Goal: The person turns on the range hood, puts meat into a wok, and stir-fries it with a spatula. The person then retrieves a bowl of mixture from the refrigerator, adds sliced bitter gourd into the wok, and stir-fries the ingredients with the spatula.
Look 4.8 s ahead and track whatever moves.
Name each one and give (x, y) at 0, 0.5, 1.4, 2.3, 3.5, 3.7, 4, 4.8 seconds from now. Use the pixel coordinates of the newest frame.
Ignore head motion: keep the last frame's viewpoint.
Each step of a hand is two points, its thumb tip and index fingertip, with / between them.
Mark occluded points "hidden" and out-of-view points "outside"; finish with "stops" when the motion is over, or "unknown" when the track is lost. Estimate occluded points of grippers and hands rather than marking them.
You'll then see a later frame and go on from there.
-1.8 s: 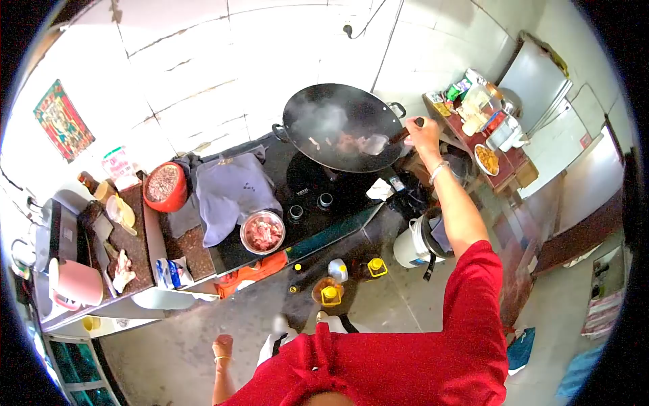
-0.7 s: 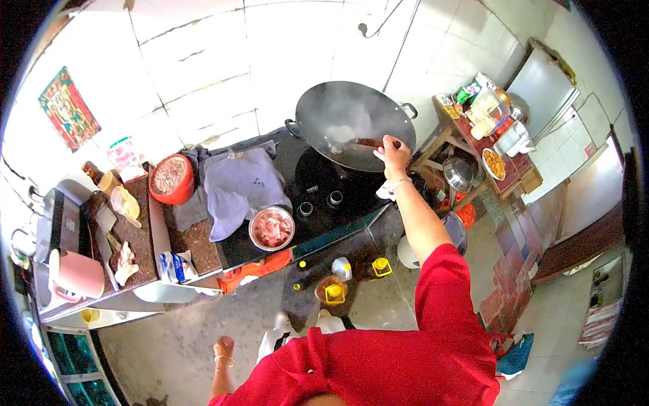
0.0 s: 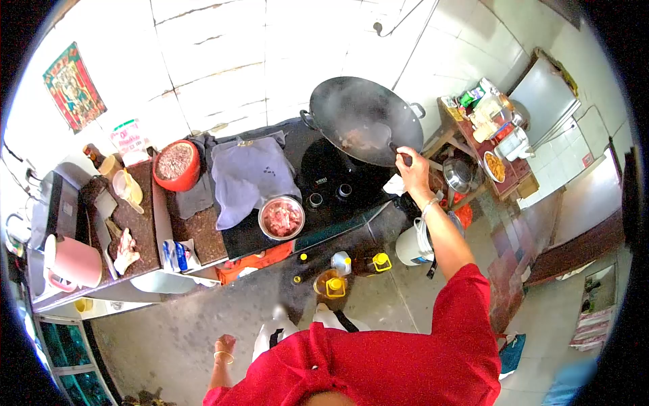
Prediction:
metal spatula with wooden handle: (391, 145) (387, 136) (369, 154) (371, 155) (371, 155) (372, 152) (412, 139) (411, 143)
left hand: (235, 344)/(234, 341) (234, 339)/(231, 338) (257, 248)/(255, 244) (282, 210)/(283, 210) (242, 264)/(239, 269) (225, 335)/(220, 334) (249, 366)/(246, 367) (242, 374)/(241, 375)
right hand: (398, 156)/(400, 150) (389, 143)/(391, 138) (386, 195)/(383, 172) (388, 338)/(387, 337) (392, 196)/(387, 176) (377, 183)/(378, 173) (430, 118)/(430, 129) (435, 111)/(434, 121)

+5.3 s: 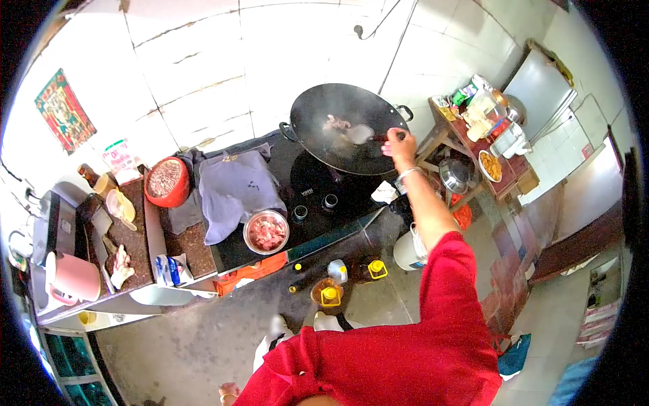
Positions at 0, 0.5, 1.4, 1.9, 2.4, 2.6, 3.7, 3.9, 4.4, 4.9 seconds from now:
metal spatula with wooden handle: (375, 137) (363, 131) (356, 158) (355, 158) (355, 158) (355, 158) hidden hidden hidden hidden
refrigerator door: hidden hidden hidden (567, 177) (567, 177) (567, 177) (567, 177) (567, 177) (567, 177) (552, 114)
left hand: (236, 383)/(235, 384) (236, 380)/(236, 380) (219, 350)/(221, 352) (284, 360)/(283, 360) (449, 238)/(434, 237) (477, 170)/(466, 172) (459, 222)/(453, 222) (481, 245)/(475, 247) (509, 202)/(506, 205) (532, 169)/(530, 171)
right hand: (391, 127)/(390, 131) (377, 125)/(378, 126) (364, 197)/(357, 186) (448, 329)/(450, 324) (476, 348)/(474, 349) (491, 333)/(489, 335) (535, 261)/(534, 262) (537, 227)/(537, 227) (551, 139)/(552, 142) (543, 126)/(542, 125)

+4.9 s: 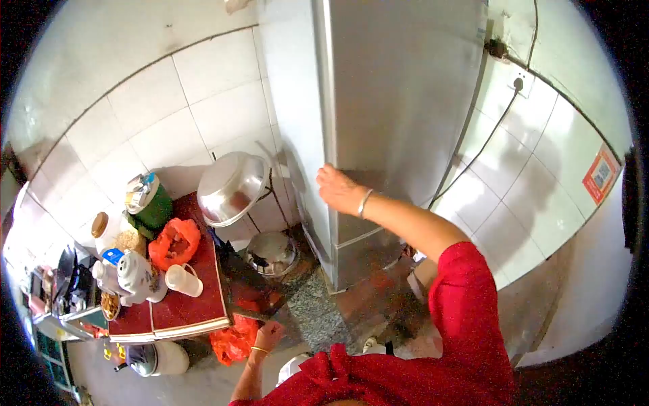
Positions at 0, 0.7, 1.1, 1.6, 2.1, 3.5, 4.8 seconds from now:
large steel bowl of yellow mixture: hidden hidden (362, 35) (376, 39) (362, 43) (392, 113) outside
refrigerator door: (401, 122) (354, 116) (475, 126) (504, 141) (489, 141) (494, 138) hidden
left hand: (280, 328)/(279, 330) (257, 363)/(255, 364) (293, 260)/(290, 256) (362, 25)/(348, 40) (343, 32)/(339, 40) (343, 122)/(352, 120) unknown
right hand: (329, 194)/(331, 192) (326, 215)/(327, 210) (447, 282)/(448, 278) (506, 267)/(511, 251) (513, 252)/(519, 244) (504, 255)/(511, 246) (144, 382)/(147, 383)

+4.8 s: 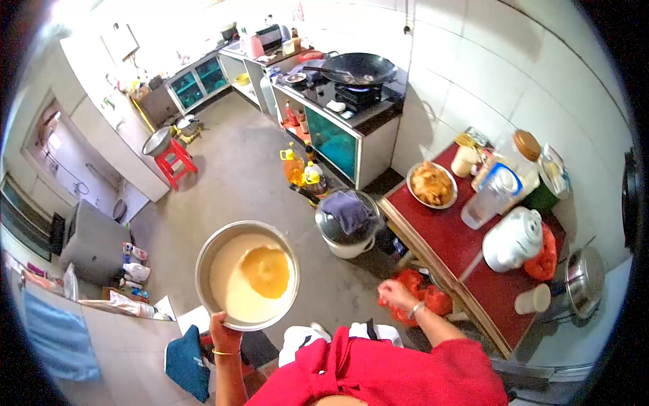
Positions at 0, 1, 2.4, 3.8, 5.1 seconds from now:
metal spatula with wooden handle: hidden (308, 61) (324, 66) (270, 81) (272, 71)
large steel bowl of yellow mixture: (248, 275) (217, 128) (253, 84) (253, 83) (260, 82)
left hand: (222, 311)/(232, 299) (196, 139)/(200, 140) (237, 89)/(243, 90) (240, 86)/(247, 87) (247, 84)/(255, 84)
right hand: (380, 292)/(381, 294) (291, 76)/(294, 67) (322, 61)/(325, 64) (280, 59)/(279, 65) (276, 55)/(278, 59)

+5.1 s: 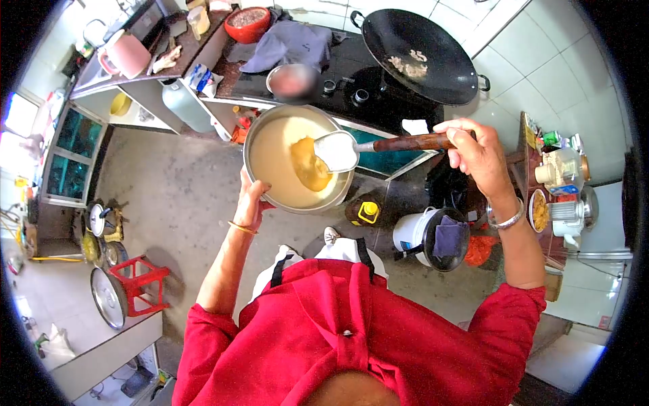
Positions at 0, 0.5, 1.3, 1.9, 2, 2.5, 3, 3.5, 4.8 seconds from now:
metal spatula with wooden handle: (380, 145) (384, 157) (445, 101) (465, 62) (462, 67) (450, 78) (419, 114) (396, 132) (479, 61)
large steel bowl of yellow mixture: (298, 158) (289, 154) (342, 118) (332, 137) (326, 138) (320, 131) (322, 129) (310, 143) (337, 145)
left hand: (266, 183)/(261, 161) (257, 184)/(255, 163) (306, 144)/(313, 133) (299, 167)/(298, 148) (291, 170)/(293, 153) (287, 160)/(293, 148) (291, 157)/(284, 136) (282, 170)/(274, 148) (303, 179)/(305, 160)
right hand: (453, 129)/(440, 132) (478, 152)/(461, 153) (522, 130)/(508, 127) (492, 81)/(489, 78) (496, 79)/(492, 78) (515, 114)/(505, 110) (498, 133)/(486, 128) (477, 116)/(462, 118) (502, 90)/(501, 84)

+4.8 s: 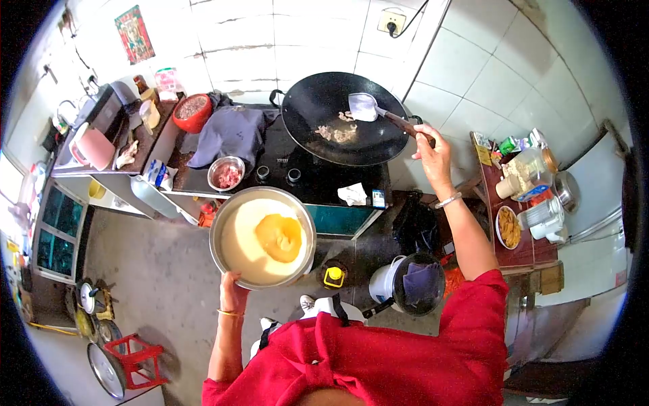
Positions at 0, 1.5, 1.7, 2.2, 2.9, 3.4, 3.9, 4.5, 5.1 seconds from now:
metal spatula with wooden handle: (385, 115) (383, 119) (352, 123) (347, 121) (347, 114) (352, 134) (389, 142) (332, 222) (314, 239)
large steel bowl of yellow mixture: (263, 238) (237, 246) (237, 247) (236, 249) (236, 252) (240, 247) (255, 240) (260, 228) (254, 232)
left hand: (236, 273)/(239, 255) (217, 286)/(221, 274) (216, 287)/(220, 277) (215, 288)/(217, 280) (216, 291)/(217, 280) (219, 284)/(222, 271) (224, 274)/(231, 259) (233, 259)/(232, 238) (229, 262)/(227, 240)
right hand: (417, 136)/(415, 129) (395, 114)/(393, 114) (379, 117)/(378, 120) (369, 121)/(368, 122) (360, 112)/(358, 111) (367, 159)/(363, 151) (419, 154)/(418, 150) (415, 242)/(406, 231) (380, 254)/(374, 243)

